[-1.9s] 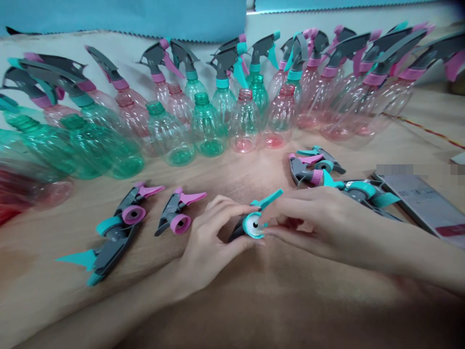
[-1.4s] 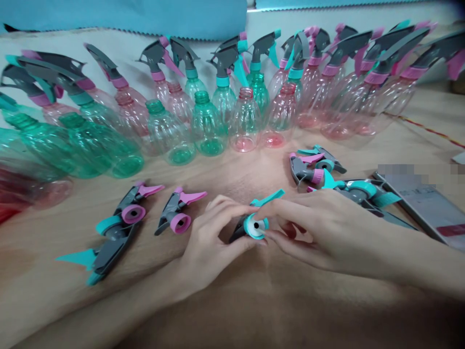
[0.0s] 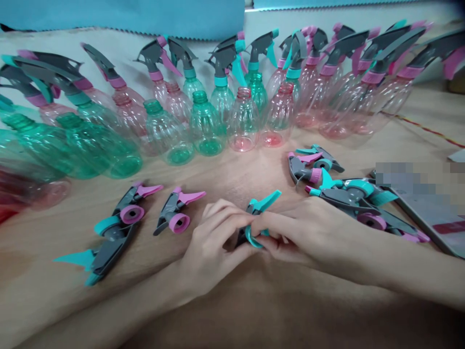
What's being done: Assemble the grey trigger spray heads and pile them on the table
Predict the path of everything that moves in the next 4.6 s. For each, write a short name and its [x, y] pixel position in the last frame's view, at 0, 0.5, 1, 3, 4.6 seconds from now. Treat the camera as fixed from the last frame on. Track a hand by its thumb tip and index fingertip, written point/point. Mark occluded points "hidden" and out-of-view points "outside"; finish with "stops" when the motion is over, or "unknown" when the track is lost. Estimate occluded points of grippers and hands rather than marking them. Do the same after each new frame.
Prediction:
grey spray head with teal trigger: [253, 226] [251, 218] [258, 231] [338, 166] [338, 166]
grey spray head with pink trigger: [174, 209] [174, 209] [174, 209] [172, 217] [238, 199]
left hand: [261, 241]/[259, 230] [263, 237]/[263, 215] [278, 259]/[271, 236] [162, 249]/[183, 229] [245, 214]/[248, 198]
right hand: [266, 233]/[262, 240] [277, 217]/[273, 227] [264, 260]/[281, 233] [288, 280]/[286, 265] [273, 197]/[266, 202]

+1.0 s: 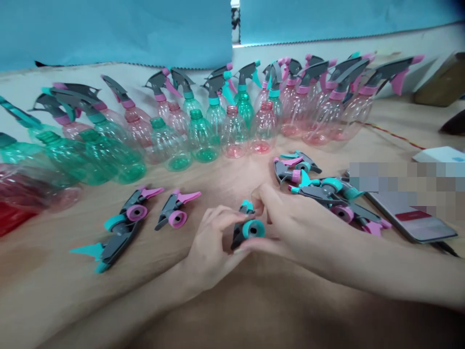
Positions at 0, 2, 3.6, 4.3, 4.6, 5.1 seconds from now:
grey spray head with teal trigger: [249, 228] [317, 167] stops
grey spray head with pink trigger: [174, 207] [171, 213] [229, 198] stops
left hand: [257, 241]/[249, 219] [163, 240]/[180, 222] [234, 210]/[236, 195] [235, 211]/[237, 198] stops
right hand: [246, 242]/[259, 220] [264, 257]/[267, 249] [258, 195]/[254, 200] [256, 198]/[260, 205] unknown

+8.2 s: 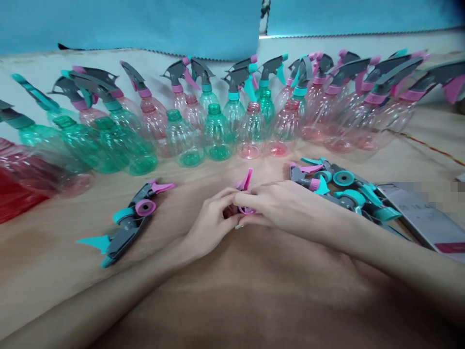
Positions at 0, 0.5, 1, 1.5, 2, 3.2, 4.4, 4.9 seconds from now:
left hand: [240, 217]/[250, 211] [248, 216]/[250, 216] [249, 217]/[253, 209] [251, 216]/[252, 208] [251, 218]/[251, 209] [250, 219]/[253, 203] [248, 215]/[251, 200] [246, 215]/[251, 202]
right hand: [242, 222]/[238, 208] [250, 214]/[244, 211] [262, 209]/[266, 218] [258, 196]/[256, 197] [249, 204]/[247, 192] [257, 205]/[237, 176] [257, 204]/[238, 184] [260, 209]/[248, 201]

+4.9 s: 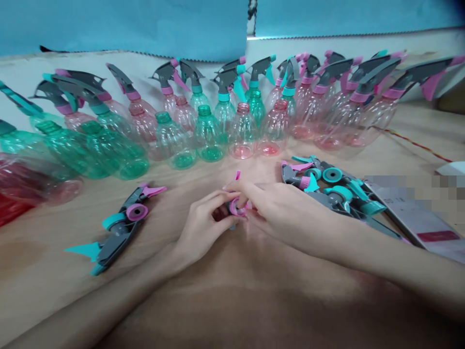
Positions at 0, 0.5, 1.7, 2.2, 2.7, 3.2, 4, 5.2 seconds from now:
grey spray head with pink trigger: [235, 205] [285, 191] [323, 188] stops
grey spray head with teal trigger: [111, 244] [111, 244] [111, 244] [102, 258] [117, 271] [169, 256] [243, 211] [245, 208]
left hand: [239, 216]/[243, 202] [299, 202]/[298, 188] [146, 216]/[153, 211] [99, 230]/[112, 222] [119, 283]/[131, 239] [176, 296]/[181, 248] [247, 217]/[252, 197] [246, 221]/[248, 209]
right hand: [251, 209]/[240, 202] [314, 179]/[305, 168] [232, 236]/[226, 224] [162, 240]/[159, 226] [128, 250]/[133, 228] [168, 261]/[183, 243] [262, 202]/[263, 203] [253, 216]/[251, 213]

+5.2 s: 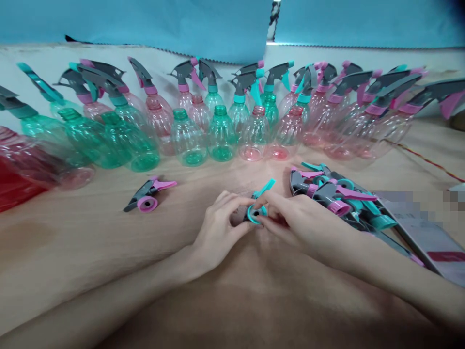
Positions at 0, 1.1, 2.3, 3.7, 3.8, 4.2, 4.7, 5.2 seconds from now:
right hand: [263, 218]/[259, 215] [275, 215]/[276, 221] [267, 219]/[264, 217] [267, 221]/[267, 218] [265, 217]/[265, 214] [282, 220]/[290, 234] [268, 215]/[271, 220] [263, 211]/[261, 210]

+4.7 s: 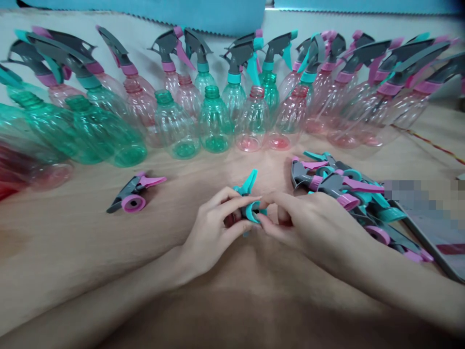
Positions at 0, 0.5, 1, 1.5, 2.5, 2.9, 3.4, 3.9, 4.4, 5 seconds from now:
grey spray head with pink trigger: [336, 187] [336, 187] [336, 187] [336, 187] [336, 187] [336, 187] [335, 184] [321, 203] [268, 211] [280, 205]
grey spray head with teal trigger: [251, 208] [251, 206] [252, 203] [253, 212] [448, 233] [424, 251] hidden hidden hidden hidden
grey spray head with pink trigger: [132, 195] [132, 195] [132, 195] [132, 195] [132, 195] [132, 195] [132, 195] [132, 195] [126, 199] [198, 217]
left hand: [252, 219]/[260, 204] [255, 218]/[259, 202] [251, 217]/[260, 200] [259, 224]/[258, 206] [287, 276]/[285, 271] [302, 232]/[305, 220] [357, 204]/[340, 170] [299, 239]/[303, 194] [144, 217]/[139, 187] [209, 239]/[211, 218]
right hand: [269, 213]/[272, 218] [263, 209]/[261, 207] [265, 209]/[263, 204] [265, 210]/[269, 213] [443, 271]/[412, 228] [383, 264]/[385, 225] [343, 250]/[347, 196] [340, 231]/[329, 183] [263, 252]/[261, 212] [284, 227]/[279, 218]

